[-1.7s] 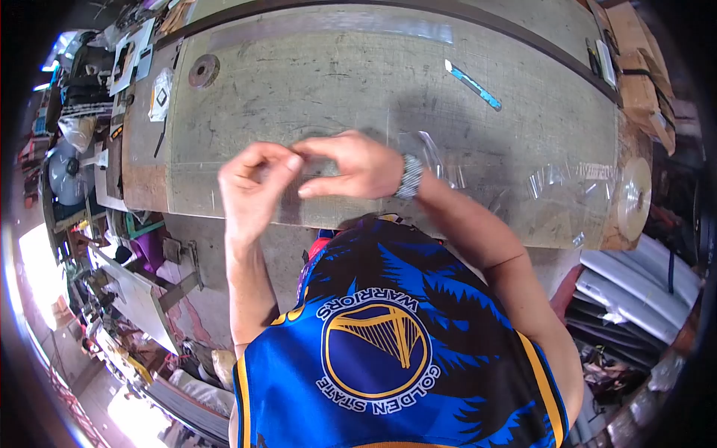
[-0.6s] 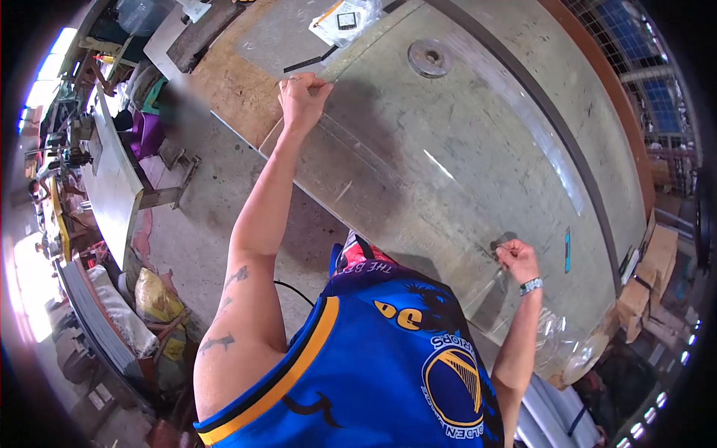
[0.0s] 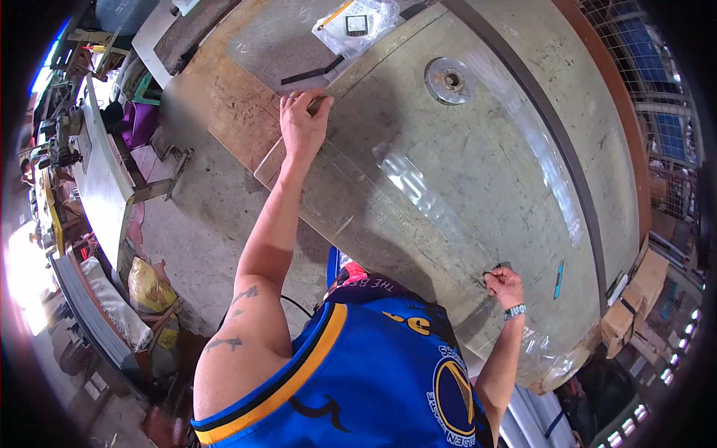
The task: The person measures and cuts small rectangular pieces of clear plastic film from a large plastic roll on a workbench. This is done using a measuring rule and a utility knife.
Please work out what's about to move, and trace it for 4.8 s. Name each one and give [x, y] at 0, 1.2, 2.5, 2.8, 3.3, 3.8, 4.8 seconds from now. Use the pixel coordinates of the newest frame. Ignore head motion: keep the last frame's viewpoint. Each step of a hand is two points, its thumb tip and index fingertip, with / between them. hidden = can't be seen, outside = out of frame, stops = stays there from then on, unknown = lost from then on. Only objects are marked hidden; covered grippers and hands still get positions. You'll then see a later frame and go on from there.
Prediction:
blue utility knife: [559, 280] [559, 280] [559, 280] [559, 280] [559, 279] [551, 317] [500, 321]
clear plastic film strip: [409, 188] [446, 224] [468, 254] [477, 258] [484, 261] [475, 249] [453, 226]
left hand: [329, 100]/[320, 91] [329, 95]/[321, 89] [502, 292]/[510, 297] stops
right hand: [486, 275]/[490, 277] [503, 295]/[507, 297] [504, 299]/[515, 290] [506, 298]/[513, 295] [553, 296]/[560, 295] [556, 331]/[558, 330] [507, 321]/[504, 313]

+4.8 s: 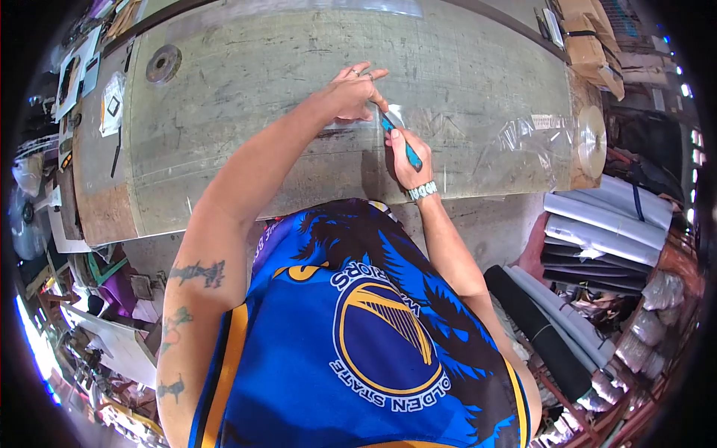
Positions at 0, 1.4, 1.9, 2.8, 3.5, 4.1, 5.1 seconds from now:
blue utility knife: [401, 142] [449, 117] [437, 121] stops
clear plastic film strip: [241, 125] [241, 127] [231, 165] [313, 26] [300, 31] [290, 22] [288, 5]
left hand: [364, 119]/[386, 109] [353, 127]/[363, 97] [351, 146]/[350, 131] [178, 26]/[176, 27] [166, 27]/[159, 28] [162, 26]/[158, 24] [450, 111]/[449, 107]
right hand: [396, 133]/[393, 131] [466, 115]/[437, 107] [397, 133]/[388, 133] [444, 14]/[449, 20] [426, 14]/[429, 15] [456, 29]/[457, 27] [450, 150]/[459, 134]

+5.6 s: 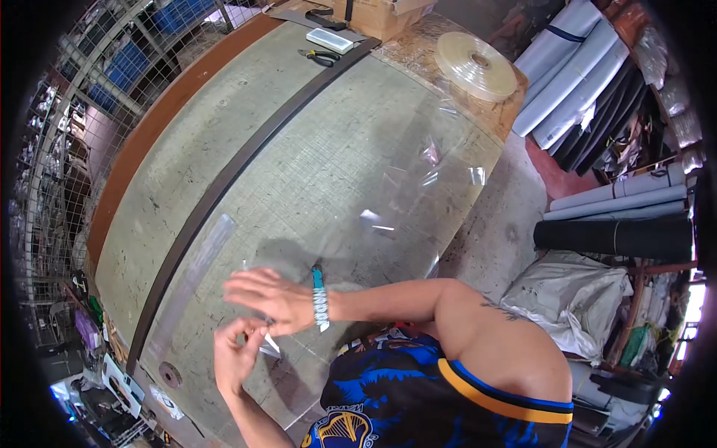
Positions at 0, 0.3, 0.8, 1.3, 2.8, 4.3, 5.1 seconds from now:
blue utility knife: [317, 280] [317, 280] [317, 280] [317, 280] [317, 280] [317, 280] [321, 297]
clear plastic film strip: [280, 336] [271, 374] [268, 414] [228, 418] [221, 396] [236, 372] [234, 372]
left hand: [260, 330]/[255, 334] [244, 383]/[242, 385] [255, 427]/[255, 427] [216, 440]/[215, 440] [196, 425]/[195, 427] [259, 345]/[254, 331] [268, 334]/[269, 317]
right hand: [259, 328]/[235, 303] [309, 367]/[297, 352] [283, 408]/[280, 400] [243, 377]/[246, 372] [263, 334]/[266, 331] [286, 310]/[290, 292] [313, 278]/[301, 276]

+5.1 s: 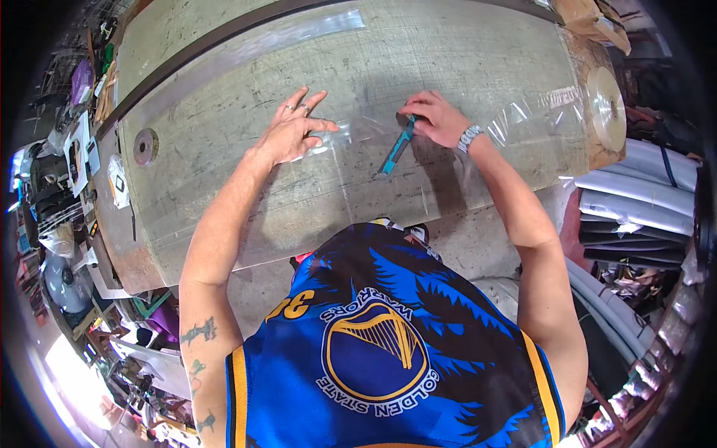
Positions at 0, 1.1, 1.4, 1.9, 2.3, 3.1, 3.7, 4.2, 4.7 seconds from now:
blue utility knife: [398, 149] [450, 123] [443, 180] [348, 159] [350, 152] [361, 179] [428, 124] stops
clear plastic film strip: [241, 168] [225, 169] [224, 172] [292, 154] [293, 155] [297, 155] [227, 191] [221, 193] [277, 145]
left hand: [316, 146]/[335, 129] [315, 146]/[334, 126] [315, 144]/[333, 127] [313, 144]/[332, 126] [312, 143]/[332, 125] [308, 145]/[333, 125] [305, 171]/[294, 141] [322, 183]/[313, 179] [183, 196]/[183, 190]
right hand: [414, 124]/[406, 113] [438, 114]/[447, 126] [413, 165]/[411, 161] [332, 152]/[335, 148] [332, 145]/[334, 142] [337, 174]/[343, 178] [435, 125]/[401, 125] [331, 172]/[329, 162] [397, 56]/[399, 56]

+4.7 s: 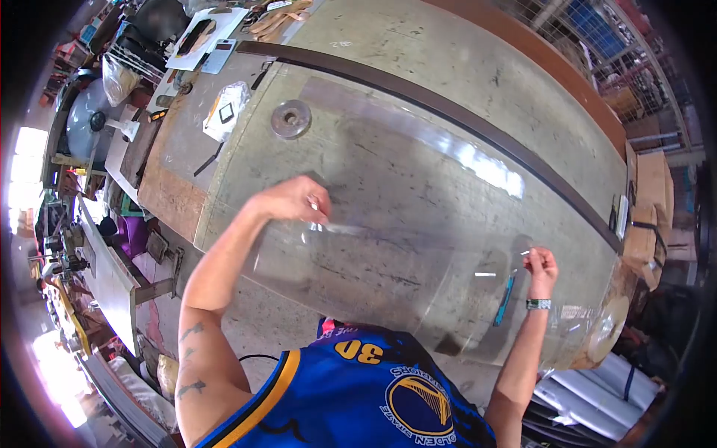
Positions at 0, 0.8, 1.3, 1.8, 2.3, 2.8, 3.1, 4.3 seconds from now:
blue utility knife: [505, 299] [505, 299] [505, 299] [507, 296] [509, 292] [498, 294] [519, 266] [511, 249]
clear plastic film strip: [420, 246] [411, 140] [417, 142] [417, 135] [424, 124] stops
clear plastic film strip: hidden hidden hidden hidden [490, 283] [488, 294] [439, 303] [314, 255]
left hand: [323, 223]/[324, 215] [310, 80]/[309, 69] [306, 78]/[302, 70] [305, 75]/[302, 70] [442, 218]/[438, 204] [472, 278]/[469, 271] [415, 288]/[409, 291] [230, 213]/[230, 213]
right hand: [533, 250]/[533, 250] [518, 178]/[522, 180] [526, 189]/[530, 190] [528, 198]/[526, 194] [508, 310]/[515, 306] [501, 315]/[506, 314] [528, 290]/[531, 286] [413, 287]/[417, 288]

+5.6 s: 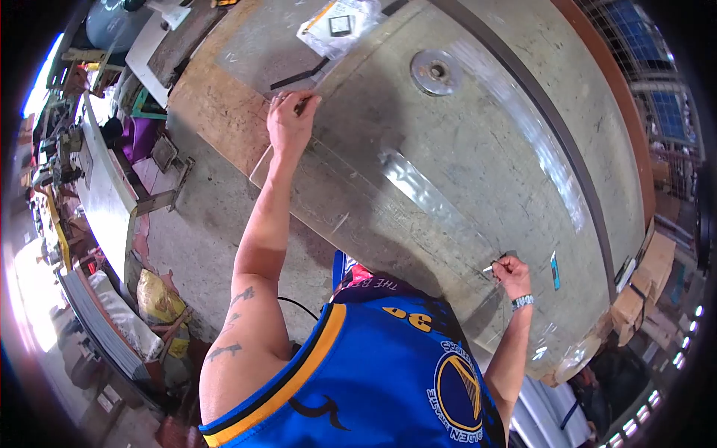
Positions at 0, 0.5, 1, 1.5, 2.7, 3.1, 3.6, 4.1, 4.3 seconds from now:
blue utility knife: [555, 270] [555, 270] [555, 270] [555, 270] [547, 279] [553, 297] [509, 330] [504, 300] [504, 299]
clear plastic film strip: [409, 185] [435, 209] [448, 212] [456, 218] [472, 252] [471, 239] [483, 263] stops
left hand: [316, 98]/[308, 94] [316, 96]/[305, 92] [316, 96]/[307, 92] [444, 162]/[433, 141] [505, 279]/[519, 283] [503, 279]/[518, 283] [502, 275]/[516, 280] stops
right hand: [494, 265]/[497, 268] [510, 285]/[513, 285] [517, 283]/[522, 285] [517, 284]/[523, 284] [550, 305]/[554, 303] [565, 307]/[563, 305] [519, 329]/[510, 323] [516, 300]/[513, 294] [516, 299]/[514, 293]

